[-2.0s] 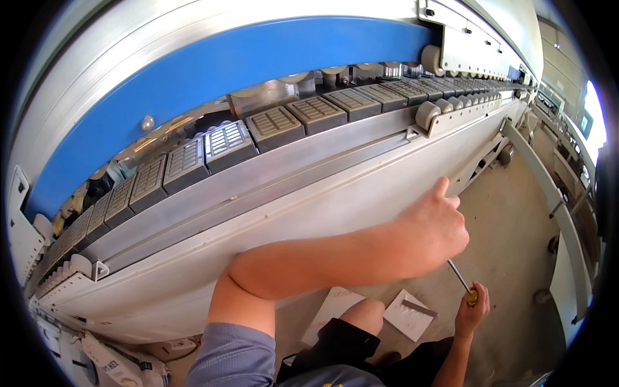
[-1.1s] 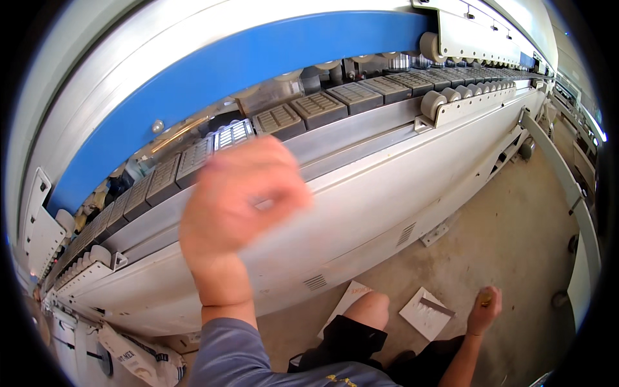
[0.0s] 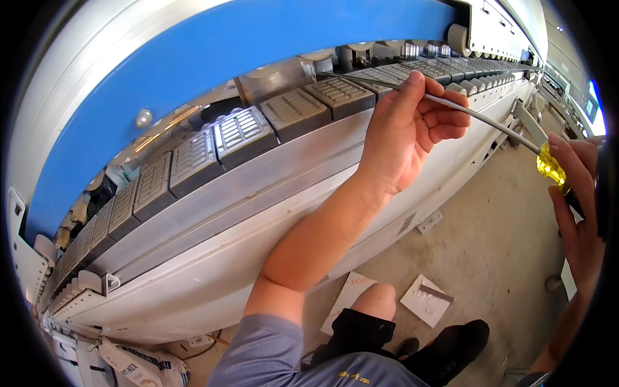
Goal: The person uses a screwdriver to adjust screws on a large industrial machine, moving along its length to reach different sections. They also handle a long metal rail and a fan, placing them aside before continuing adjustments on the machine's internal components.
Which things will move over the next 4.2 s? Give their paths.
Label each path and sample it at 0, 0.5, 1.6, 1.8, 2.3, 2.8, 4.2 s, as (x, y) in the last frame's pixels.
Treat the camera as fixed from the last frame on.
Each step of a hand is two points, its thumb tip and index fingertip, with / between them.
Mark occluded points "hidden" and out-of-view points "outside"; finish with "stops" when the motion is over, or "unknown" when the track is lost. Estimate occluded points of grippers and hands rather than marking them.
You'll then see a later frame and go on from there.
long screwdriver with yellow and black handle: (474, 114) (461, 121) (448, 128) (447, 124) (445, 129) (446, 129) (506, 231)
left hand: (410, 72)/(437, 88) (409, 83)/(435, 92) (402, 82)/(427, 105) (403, 78)/(427, 100) (402, 81)/(425, 105) (402, 81)/(426, 106) (484, 163)/(460, 168)
right hand: (558, 179)/(548, 150) (535, 175)/(524, 139) (521, 189)/(509, 163) (518, 190)/(506, 162) (517, 193)/(505, 166) (519, 196)/(509, 176) (537, 297)/(520, 299)

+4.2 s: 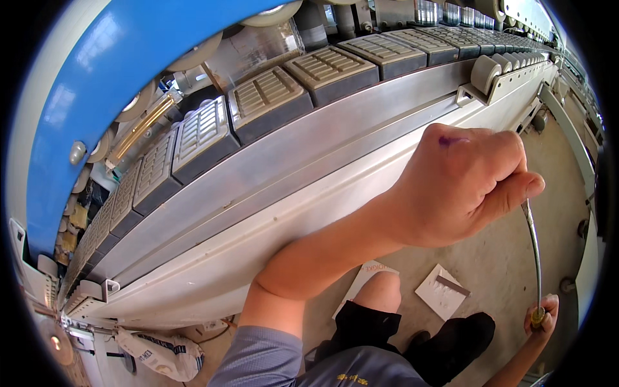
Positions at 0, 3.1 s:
long screwdriver with yellow and black handle: (535, 247) (493, 66)
left hand: (530, 175)/(497, 177) (428, 45)/(464, 48)

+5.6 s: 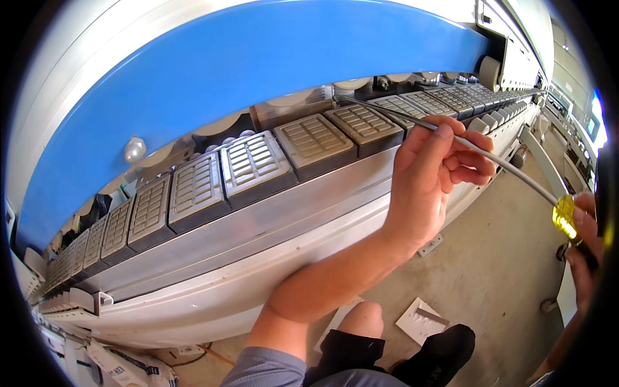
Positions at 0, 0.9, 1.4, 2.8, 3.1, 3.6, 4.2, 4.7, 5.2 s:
long screwdriver with yellow and black handle: (484, 154) (470, 150) (468, 156) (476, 153) (466, 157) (469, 153) (470, 154) (482, 152) (476, 135)
left hand: (441, 126)/(461, 126) (448, 130)/(462, 136) (447, 135)/(461, 141) (451, 131)/(466, 137) (444, 136)/(459, 141) (448, 132)/(462, 138) (445, 133)/(460, 138) (500, 170)/(494, 170) (514, 152)/(482, 150)
right hand: (568, 240)/(576, 199) (554, 218)/(552, 195) (554, 235)/(553, 208) (566, 226)/(562, 203) (550, 236)/(550, 207) (556, 224)/(552, 203) (556, 220)/(555, 195) (554, 200)/(546, 185) (550, 182)/(543, 156)

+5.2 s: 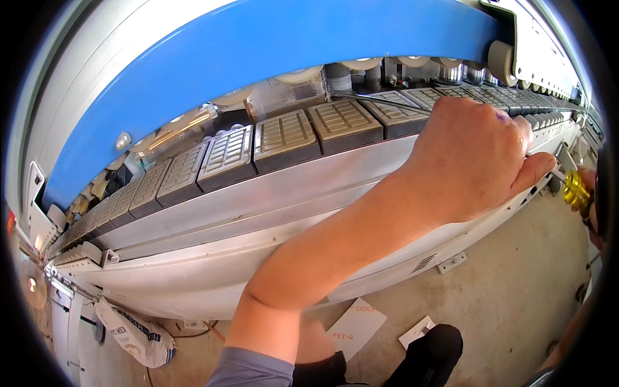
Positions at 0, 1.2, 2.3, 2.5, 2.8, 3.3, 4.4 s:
long screwdriver with yellow and black handle: (498, 138) (509, 109) (510, 128) (516, 168) (506, 155) (503, 155) (500, 158)
left hand: (540, 164)/(501, 156) (532, 134)/(512, 118) (554, 173)/(516, 139) (545, 206)/(503, 161) (548, 207)/(509, 164) (544, 201)/(507, 163) (542, 210)/(503, 166)
right hand: (583, 211)/(579, 176) (582, 160)/(577, 121) (591, 187)/(588, 160) (569, 226)/(571, 205) (579, 232)/(575, 197) (569, 227)/(563, 192) (562, 223)/(558, 192)

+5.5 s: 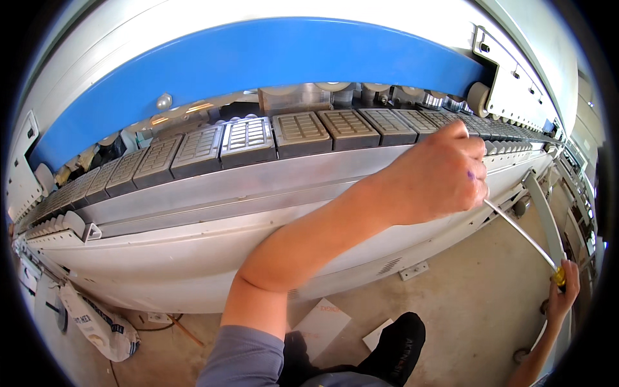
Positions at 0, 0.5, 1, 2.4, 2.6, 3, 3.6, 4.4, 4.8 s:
long screwdriver with yellow and black handle: (508, 220) (513, 262) (510, 281) (508, 194) (486, 176) (476, 171) (463, 187) (453, 203) (464, 183)
left hand: (472, 198)/(469, 195) (479, 242)/(462, 227) (473, 253)/(460, 240) (491, 188)/(456, 165) (471, 170)/(432, 152) (479, 163)/(438, 159) (459, 146)/(435, 164) (455, 159)/(427, 177) (463, 153)/(439, 165)
right hand: (557, 280)/(564, 261) (542, 320)/(548, 310) (532, 328)/(536, 325) (542, 264)/(551, 225) (540, 234)/(534, 201) (548, 233)/(543, 206) (530, 266)/(528, 243) (504, 316)/(511, 289) (519, 255)/(521, 231)

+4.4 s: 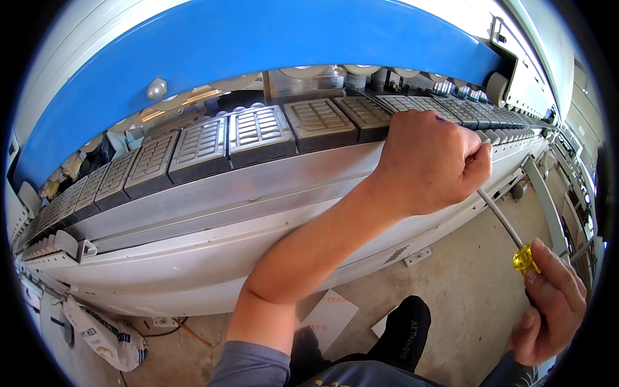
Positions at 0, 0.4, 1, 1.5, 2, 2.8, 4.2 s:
long screwdriver with yellow and black handle: (484, 195) (487, 172) (492, 154) (493, 151) (499, 161) (528, 84) (506, 140)
left hand: (482, 150)/(454, 167) (486, 142)/(461, 154) (495, 132)/(477, 143) (498, 129)/(479, 141) (501, 133)/(479, 144) (526, 137)/(545, 82) (520, 164)/(516, 144)
right hand: (532, 308)/(535, 280) (537, 246)/(540, 222) (541, 207)/(542, 180) (545, 208)/(545, 179) (544, 222)/(546, 192) unknown

